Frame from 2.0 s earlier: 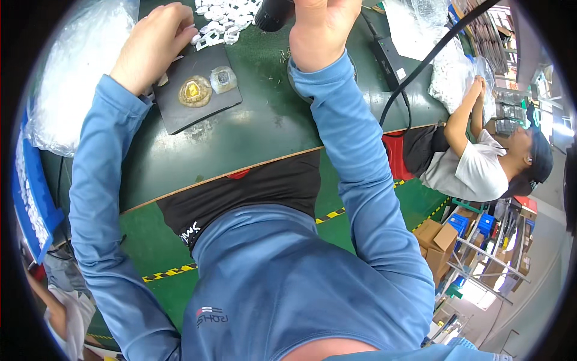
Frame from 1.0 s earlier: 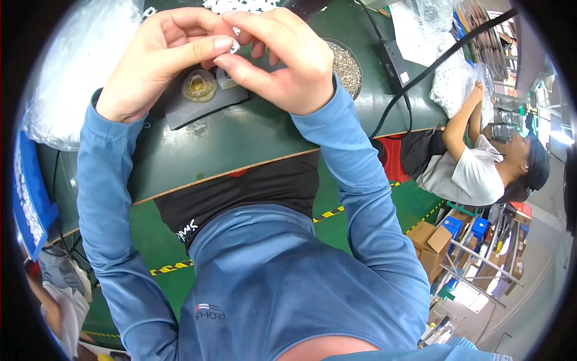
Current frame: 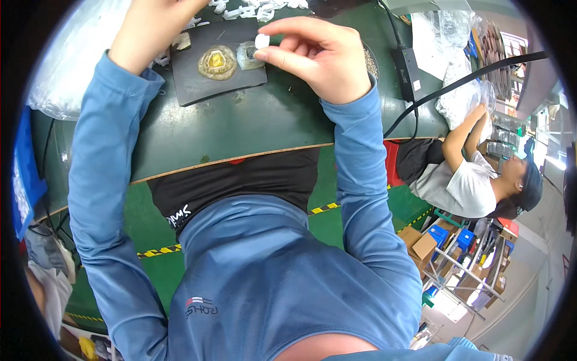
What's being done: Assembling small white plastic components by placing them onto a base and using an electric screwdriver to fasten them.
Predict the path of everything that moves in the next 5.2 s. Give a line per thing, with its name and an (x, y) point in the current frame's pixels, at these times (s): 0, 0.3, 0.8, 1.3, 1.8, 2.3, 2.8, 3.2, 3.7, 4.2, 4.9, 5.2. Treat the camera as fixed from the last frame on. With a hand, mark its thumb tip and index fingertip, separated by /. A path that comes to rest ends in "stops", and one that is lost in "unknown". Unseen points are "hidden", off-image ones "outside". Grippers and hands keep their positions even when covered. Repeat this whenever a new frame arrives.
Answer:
black electric screwdriver: (332, 5) (332, 5) hidden hidden hidden hidden hidden hidden hidden hidden (371, 15) (449, 23)
small white plastic cap: (262, 41) (251, 52) (249, 52) (252, 52) (252, 52) (252, 52) (252, 52) hidden hidden hidden hidden hidden
white plastic bracket: hidden hidden hidden (263, 21) (271, 22) (279, 24) (288, 25) (256, 47) (252, 50) stops
left hand: outside (221, 3)/outside (216, 5)/outside (253, 28)/(252, 13) outside (278, 10)/(281, 13) outside/(264, 12) outside outside/(248, 7) outside/(241, 8) (252, 10)/outside (266, 29)/(289, 3)
right hand: (259, 57)/(264, 35) (249, 67)/(254, 47) (249, 56)/(253, 49) (265, 24)/outside (289, 9)/(285, 0) (288, 12)/(285, 2) (274, 34)/(286, 11) (258, 55)/(268, 38) (260, 61)/(272, 35) unknown

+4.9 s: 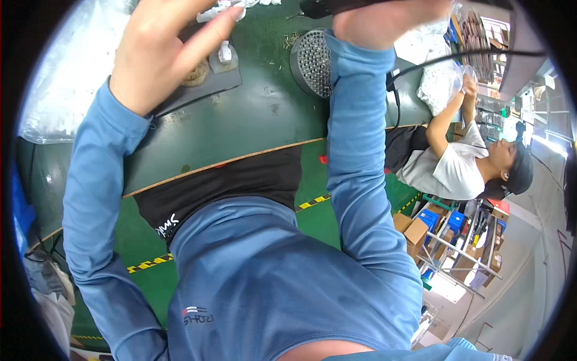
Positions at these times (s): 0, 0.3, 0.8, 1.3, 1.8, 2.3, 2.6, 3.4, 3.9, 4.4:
black electric screwdriver: (347, 6) (430, 9) (429, 16) (409, 13) (325, 23) (256, 38) (247, 43) (391, 35) (401, 24) (399, 13)
left hand: (221, 11)/outside (237, 30)/(259, 0) (244, 33)/(238, 17) (239, 55)/(242, 12) (227, 63)/(226, 39) (226, 64)/(225, 42) (226, 62)/(235, 40) (226, 62)/(218, 41) (233, 60)/(235, 20) (226, 46)/(219, 36)

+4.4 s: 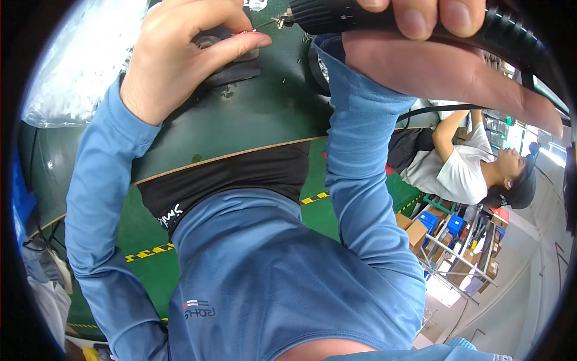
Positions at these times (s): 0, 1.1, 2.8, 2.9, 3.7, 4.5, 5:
black electric screwdriver: (433, 23) (398, 5) (405, 4) (402, 2) (417, 0) outside outside
left hand: (249, 34)/(244, 24) (250, 58)/(255, 24) (273, 61)/(262, 42) (271, 62)/(263, 43) unknown

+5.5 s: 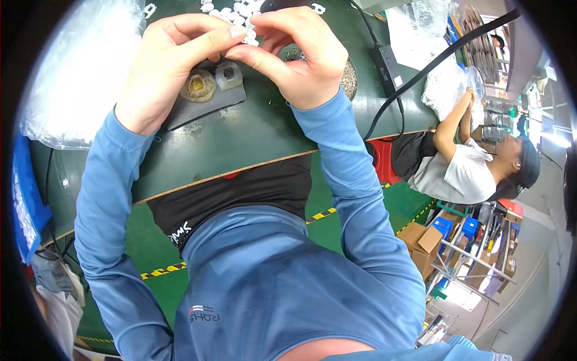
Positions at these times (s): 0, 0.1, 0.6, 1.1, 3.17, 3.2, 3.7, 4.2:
small white plastic cap: (248, 32) (247, 32) (252, 50) (230, 70) hidden hidden hidden hidden
white plastic bracket: hidden hidden hidden hidden (232, 66) (232, 66) (232, 68) (218, 54)
left hand: (230, 36)/(237, 37) (231, 34)/(238, 37) (198, 3)/(197, 4) (180, 2)/(177, 4) (222, 19)/(209, 26) (221, 21)/(209, 29) (228, 25)/(217, 31) (206, 65)/(206, 45)
right hand: (232, 52)/(256, 21) (234, 50)/(256, 20) (245, 64)/(253, 43) (235, 78)/(226, 62) (233, 76)/(224, 51) (233, 76)/(223, 51) (405, 29)/(425, 12) (480, 16)/outside

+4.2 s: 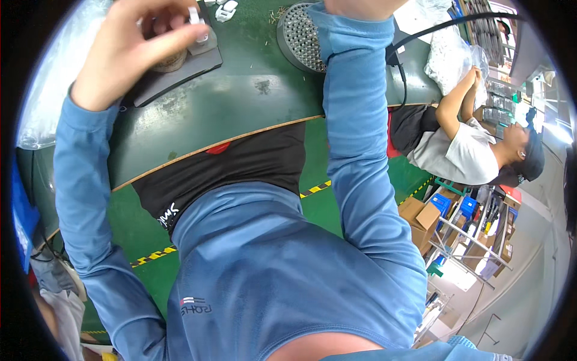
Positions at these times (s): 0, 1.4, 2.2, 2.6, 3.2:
white plastic bracket: (196, 20) (198, 32) (196, 35) (203, 32) (208, 35)
left hand: (184, 33)/(183, 12) (191, 45)/(188, 25) (192, 48)/(184, 31) (197, 48)/(193, 26) (247, 0)/outside

